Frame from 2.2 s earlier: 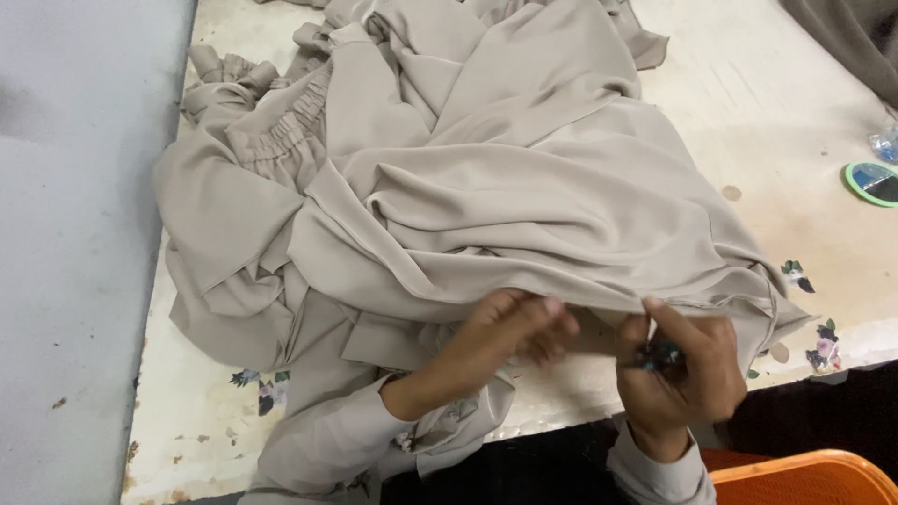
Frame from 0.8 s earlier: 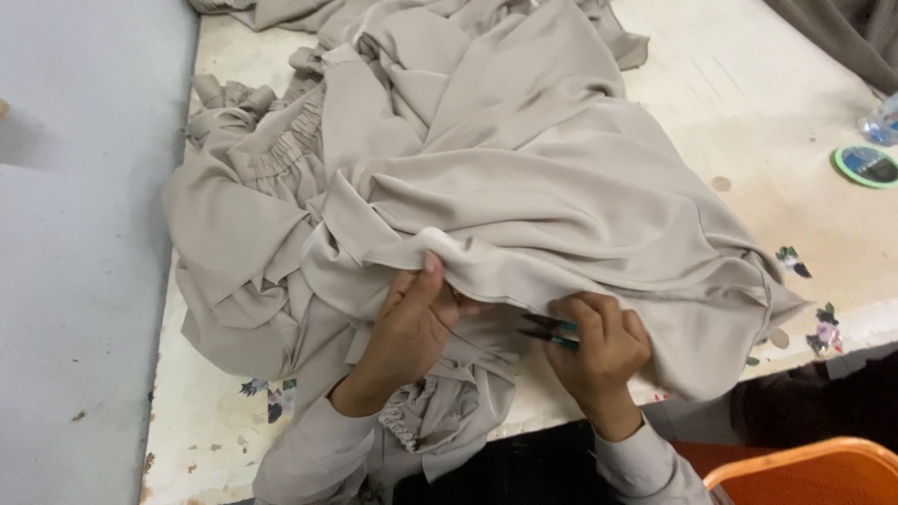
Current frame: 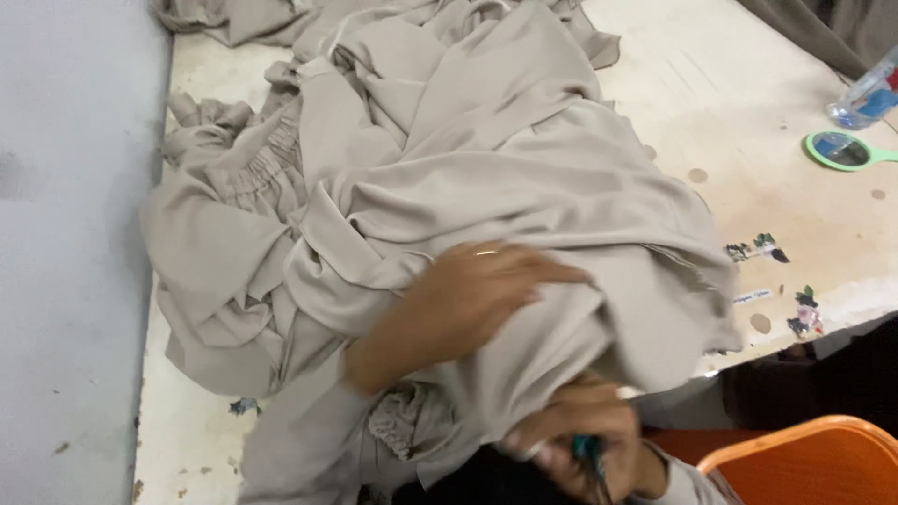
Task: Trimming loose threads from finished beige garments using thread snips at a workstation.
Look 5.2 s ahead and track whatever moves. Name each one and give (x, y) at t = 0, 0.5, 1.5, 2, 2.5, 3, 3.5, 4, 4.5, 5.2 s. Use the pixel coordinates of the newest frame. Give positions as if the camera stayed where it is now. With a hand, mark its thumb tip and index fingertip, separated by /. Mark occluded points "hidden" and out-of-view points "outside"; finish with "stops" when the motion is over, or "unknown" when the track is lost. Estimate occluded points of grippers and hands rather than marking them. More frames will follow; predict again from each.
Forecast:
black and teal thread snips: (589, 456) (619, 410) (673, 327) (657, 298) (678, 314) (621, 329) (679, 317) (571, 346) (707, 312) (593, 341)
beige garment with elastic waistband: (519, 260) (503, 274) (477, 251) (472, 252) (466, 250) (478, 240) (467, 246) (459, 241) (466, 244) (481, 235)
left hand: (524, 286)/(579, 289) (578, 192)/(599, 199) (538, 341)/(537, 335) (492, 324)/(490, 333) (453, 328)/(441, 321) (499, 329)/(507, 320) (434, 311)/(419, 313) (492, 346)/(503, 336) (404, 337)/(403, 344) (488, 312)/(506, 306)
right hand: (549, 450)/(516, 443) outside/(670, 492) (620, 316)/(617, 303) (624, 288)/(627, 254) (612, 304)/(623, 300) (581, 327)/(570, 273) (621, 301)/(626, 298) (528, 344)/(538, 329) (660, 275)/(664, 275) (556, 339)/(538, 293)

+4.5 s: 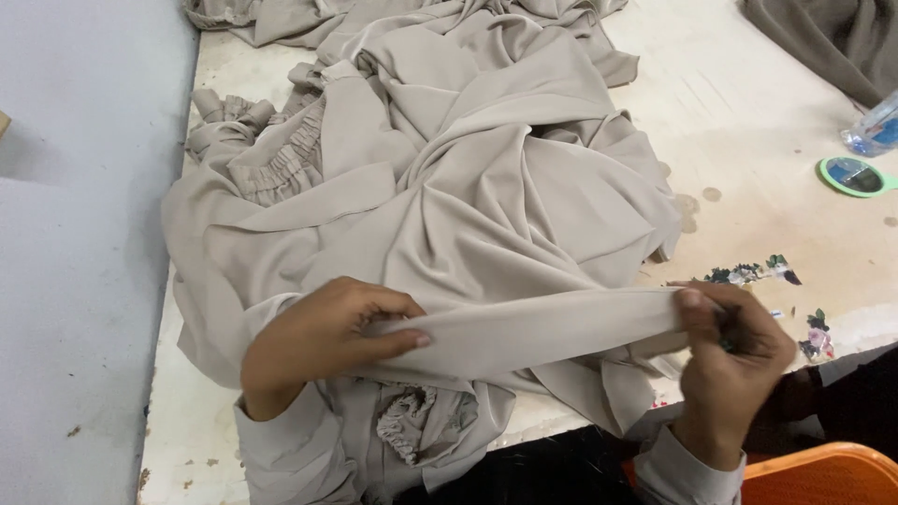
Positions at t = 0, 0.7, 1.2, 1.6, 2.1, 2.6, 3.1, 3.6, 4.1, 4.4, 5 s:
black and teal thread snips: (730, 332) (613, 355) (633, 316) (595, 330) (577, 332) (558, 337) (643, 354) (633, 319) (608, 317) (597, 319) (619, 348)
beige garment with elastic waistband: (491, 252) (507, 244) (510, 237) (504, 236) (498, 244) (493, 248) (489, 249) (490, 239) (499, 232) (499, 234) (499, 243)
left hand: (427, 341)/(424, 348) (514, 321)/(530, 316) (511, 283)/(511, 267) (526, 312)/(533, 287) (518, 319)/(544, 273) (520, 325)/(551, 278) (485, 320)/(512, 311) (503, 273)/(498, 296) (509, 281)/(506, 299) (512, 286)/(507, 304) (525, 322)/(520, 332)
right hand: (684, 293)/(687, 294) (575, 351)/(560, 305) (591, 323)/(623, 288) (585, 328)/(589, 309) (580, 339)/(582, 319) (568, 348)/(568, 330) (611, 332)/(605, 325) (601, 310)/(611, 295) (604, 310)/(608, 302) (598, 317)/(596, 307) (580, 325)/(588, 299)

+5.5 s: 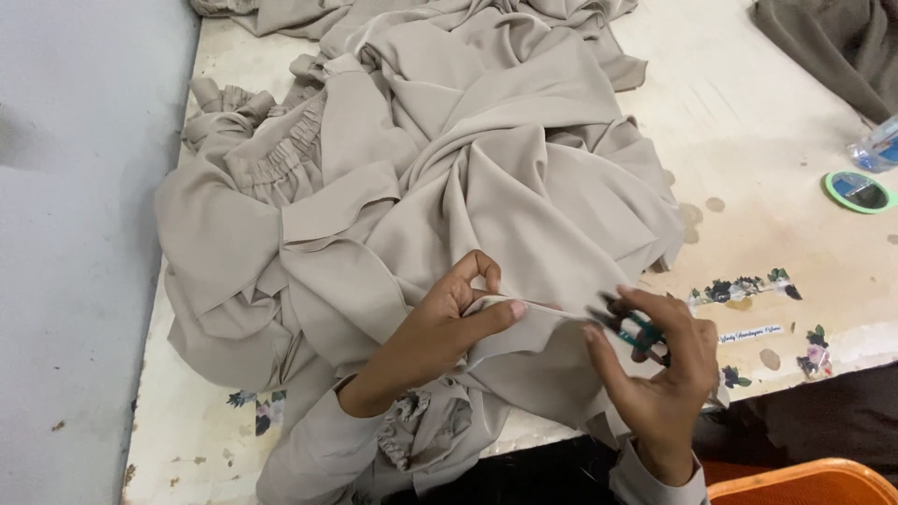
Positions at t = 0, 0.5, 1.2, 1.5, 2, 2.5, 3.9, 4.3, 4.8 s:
black and teal thread snips: (631, 327) (585, 336) (573, 342) (571, 342) (563, 342) (558, 343) (570, 349) stops
left hand: (522, 304)/(492, 298) (520, 311)/(509, 299) (512, 312)/(517, 297) (516, 324)/(522, 309) (516, 322)/(523, 306) (521, 333)/(533, 313) (523, 335)/(533, 288) (523, 335)/(536, 285) (516, 337)/(537, 276)
right hand: (593, 328)/(614, 302) (584, 335)/(586, 319) (577, 341)/(577, 333) (571, 343)/(579, 326) (572, 342)/(573, 335) (575, 352)/(567, 336) (583, 346)/(584, 338) (575, 349)/(578, 334) (572, 350)/(576, 337)

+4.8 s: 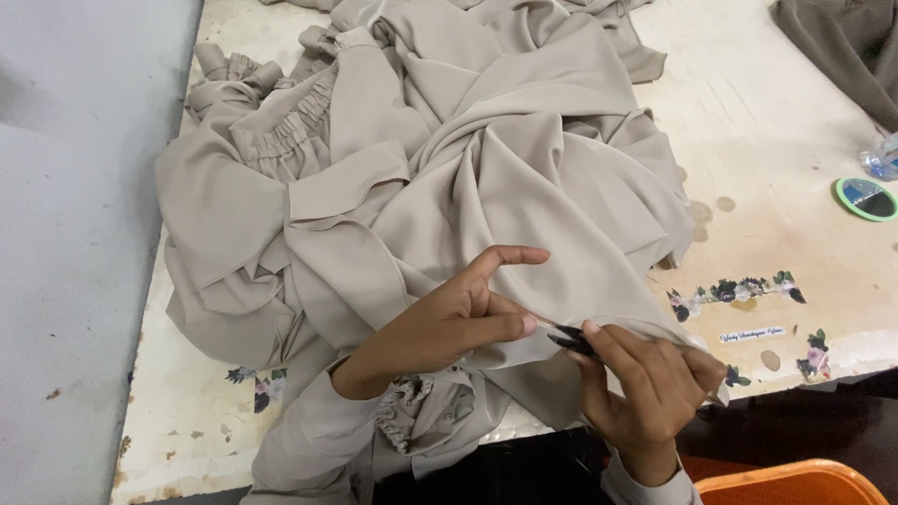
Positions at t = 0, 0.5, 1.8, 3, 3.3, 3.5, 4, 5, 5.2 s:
black and teal thread snips: (577, 342) (567, 340) (585, 346) (562, 338) (559, 337) (557, 335) (748, 463) (685, 284) (677, 262)
beige garment with elastic waistband: (501, 234) (500, 237) (504, 234) (502, 238) (500, 237) (499, 237) (515, 262) (528, 293) (528, 291)
left hand: (532, 322)/(553, 262) (533, 329)/(557, 262) (533, 332)/(550, 255) (532, 333)/(547, 251) (530, 329)/(543, 245) (531, 328)/(540, 245) (486, 336)/(508, 290) (508, 274)/(515, 247) (521, 347)/(529, 346)
right hand: (583, 339)/(588, 326) (579, 344)/(582, 330) (586, 342)/(592, 328) (587, 339)/(578, 332) (595, 343)/(572, 333) (577, 338)/(572, 331) (700, 453)/(710, 449) (540, 414)/(526, 395) (637, 261)/(635, 243)

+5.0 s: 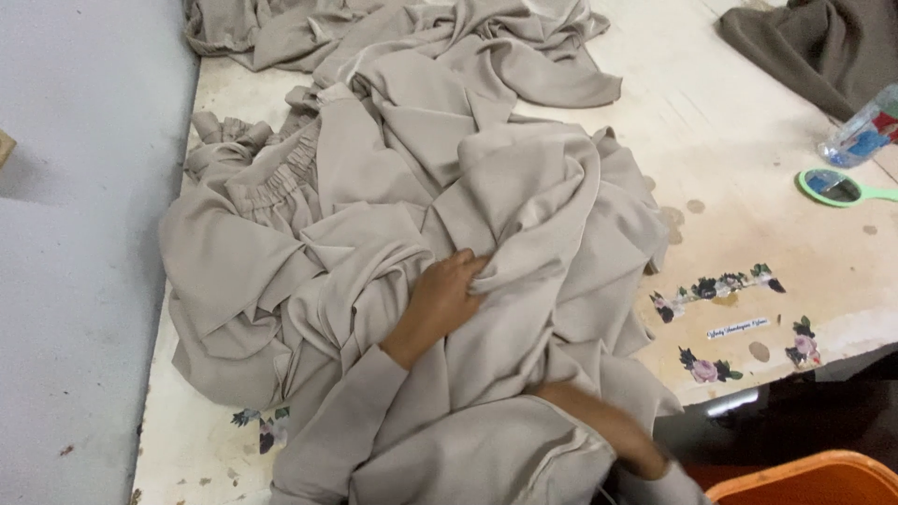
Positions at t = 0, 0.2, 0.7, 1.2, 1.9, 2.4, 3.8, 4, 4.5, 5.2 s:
black and teal thread snips: (650, 283) (642, 263) (574, 260) (521, 289) (572, 289) (564, 316) (568, 310) (567, 302) (805, 280) (764, 280)
beige garment with elastic waistband: (512, 309) (509, 306) (516, 297) (508, 306) (508, 308) (502, 303) (502, 303) (504, 304) (531, 316) (512, 318)
left hand: (490, 292)/(494, 266) (507, 361)/(516, 359) (510, 294)/(482, 229) (456, 301)/(463, 339) (512, 310)/(514, 309) (499, 287)/(498, 295) (509, 316)/(513, 316) (501, 306)/(518, 307) (468, 315)/(457, 281) (463, 311)/(448, 295)
right hand: (537, 426)/(522, 409) (605, 267)/(604, 251) (535, 257)/(543, 240) (494, 306)/(473, 257) (514, 294)/(516, 280) (542, 326)/(548, 300) (546, 309)/(556, 304) (561, 314)/(560, 293) (748, 225)/(759, 236) (695, 248)/(697, 252)

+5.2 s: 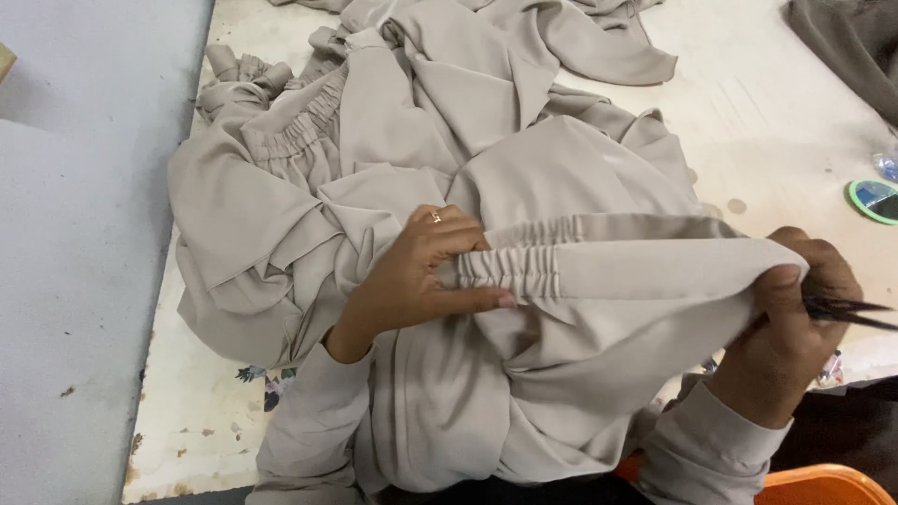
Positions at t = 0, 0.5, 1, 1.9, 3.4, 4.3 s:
black and teal thread snips: (845, 310) (670, 287) (598, 310) (589, 312) (659, 336) (614, 314)
beige garment with elastic waistband: (554, 316) (547, 305) (554, 303) (546, 299) (559, 299) (551, 302)
left hand: (507, 305)/(488, 284) (538, 285)/(506, 264) (545, 299)/(523, 262) (540, 303)/(526, 244) (561, 323)/(569, 284) (558, 296)/(550, 278)
right hand: (770, 265)/(765, 267) (618, 285)/(674, 250) (592, 312)/(598, 294) (591, 312)/(597, 295) (591, 315)/(624, 278) (593, 316)/(605, 298)

